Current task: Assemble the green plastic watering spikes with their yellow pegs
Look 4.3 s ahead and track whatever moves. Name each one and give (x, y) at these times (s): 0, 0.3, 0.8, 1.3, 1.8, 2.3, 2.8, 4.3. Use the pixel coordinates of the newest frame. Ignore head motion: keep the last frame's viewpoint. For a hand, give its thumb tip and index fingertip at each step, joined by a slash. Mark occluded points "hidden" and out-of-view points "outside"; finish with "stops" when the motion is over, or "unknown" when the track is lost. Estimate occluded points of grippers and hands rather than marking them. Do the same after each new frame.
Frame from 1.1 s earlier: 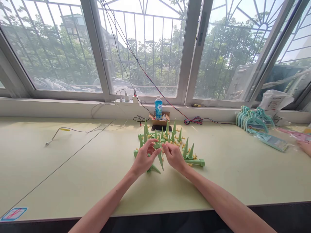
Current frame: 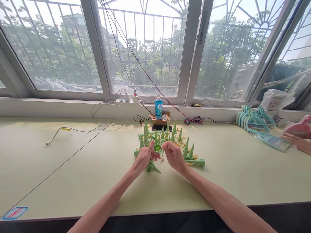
left hand: (155, 142)/(160, 161) (156, 143)/(161, 160) (158, 145)/(153, 160) (162, 150)/(159, 151) (162, 151)/(161, 147) (158, 144)/(157, 145) (161, 148)/(158, 144) (157, 143)/(160, 159)

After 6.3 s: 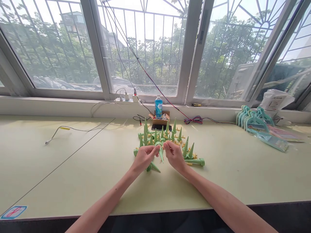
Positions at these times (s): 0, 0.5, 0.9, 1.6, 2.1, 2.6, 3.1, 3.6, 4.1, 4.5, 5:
left hand: (160, 147)/(155, 158) (161, 151)/(157, 153) (160, 147)/(158, 151) (159, 146)/(151, 157) (161, 150)/(154, 160) (162, 152)/(159, 156) (160, 153)/(161, 155) (157, 146)/(156, 150) (160, 147)/(157, 158) (161, 150)/(155, 155) (159, 147)/(159, 147)

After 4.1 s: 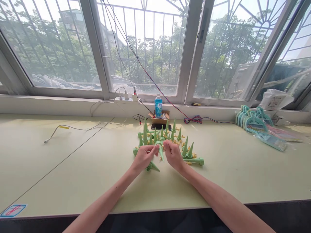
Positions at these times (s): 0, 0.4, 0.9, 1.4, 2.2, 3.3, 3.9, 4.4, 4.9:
green plastic watering spike: (160, 149) (161, 151) (158, 149) (156, 150) (156, 152) (155, 153) (162, 156) (159, 156) (161, 160)
yellow plastic peg: hidden (164, 144) (162, 143) (160, 145) hidden hidden (165, 146) (163, 150) (165, 152)
left hand: (160, 146)/(156, 158) (161, 149)/(155, 155) (159, 146)/(159, 146) (159, 145)/(158, 141) (159, 144)/(157, 143) (160, 144)/(159, 142) (161, 149)/(160, 151) (157, 148)/(156, 152) (159, 150)/(159, 154)
right hand: (165, 142)/(168, 151) (165, 141)/(168, 152) (163, 142)/(164, 152) (160, 145)/(163, 153) (158, 147)/(163, 154) (161, 144)/(163, 155) (165, 142)/(170, 151) (163, 152)/(164, 154) (170, 152)/(170, 154)

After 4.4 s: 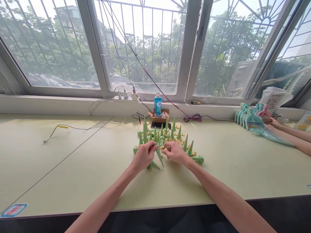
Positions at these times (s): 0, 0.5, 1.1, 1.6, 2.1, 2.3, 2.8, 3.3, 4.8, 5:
green plastic watering spike: (159, 155) (161, 158) (160, 161) (160, 160) (160, 160) (160, 160) (160, 160) (160, 160) (162, 149) (162, 149)
yellow plastic peg: (163, 148) (165, 151) (168, 149) (165, 143) (165, 141) (167, 142) (168, 144) stops
left hand: (157, 146)/(156, 151) (159, 148)/(159, 152) (159, 151)/(161, 151) (156, 144)/(156, 148) (162, 140)/(159, 146) (162, 145)/(160, 149) (162, 150)/(158, 152) (162, 150)/(159, 153) (165, 145)/(160, 144) (166, 145)/(160, 142)
right hand: (163, 151)/(164, 152) (169, 150)/(170, 152) (170, 150)/(171, 153) (167, 146)/(168, 150) (168, 144)/(167, 148) (169, 143)/(167, 145) (168, 144)/(166, 145) (167, 145)/(166, 146) (169, 144)/(170, 147) (169, 143)/(170, 146)

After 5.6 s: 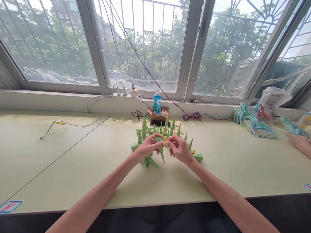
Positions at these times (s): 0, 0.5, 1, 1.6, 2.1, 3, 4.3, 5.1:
left hand: (165, 141)/(164, 139) (167, 145)/(166, 141) (166, 145)/(164, 142) (168, 145)/(164, 142) (167, 147)/(164, 143) stops
right hand: (168, 141)/(169, 144) (168, 142)/(167, 144) (167, 141)/(168, 144) (167, 142)/(167, 144) (167, 142)/(168, 146) (166, 143)/(169, 151) stops

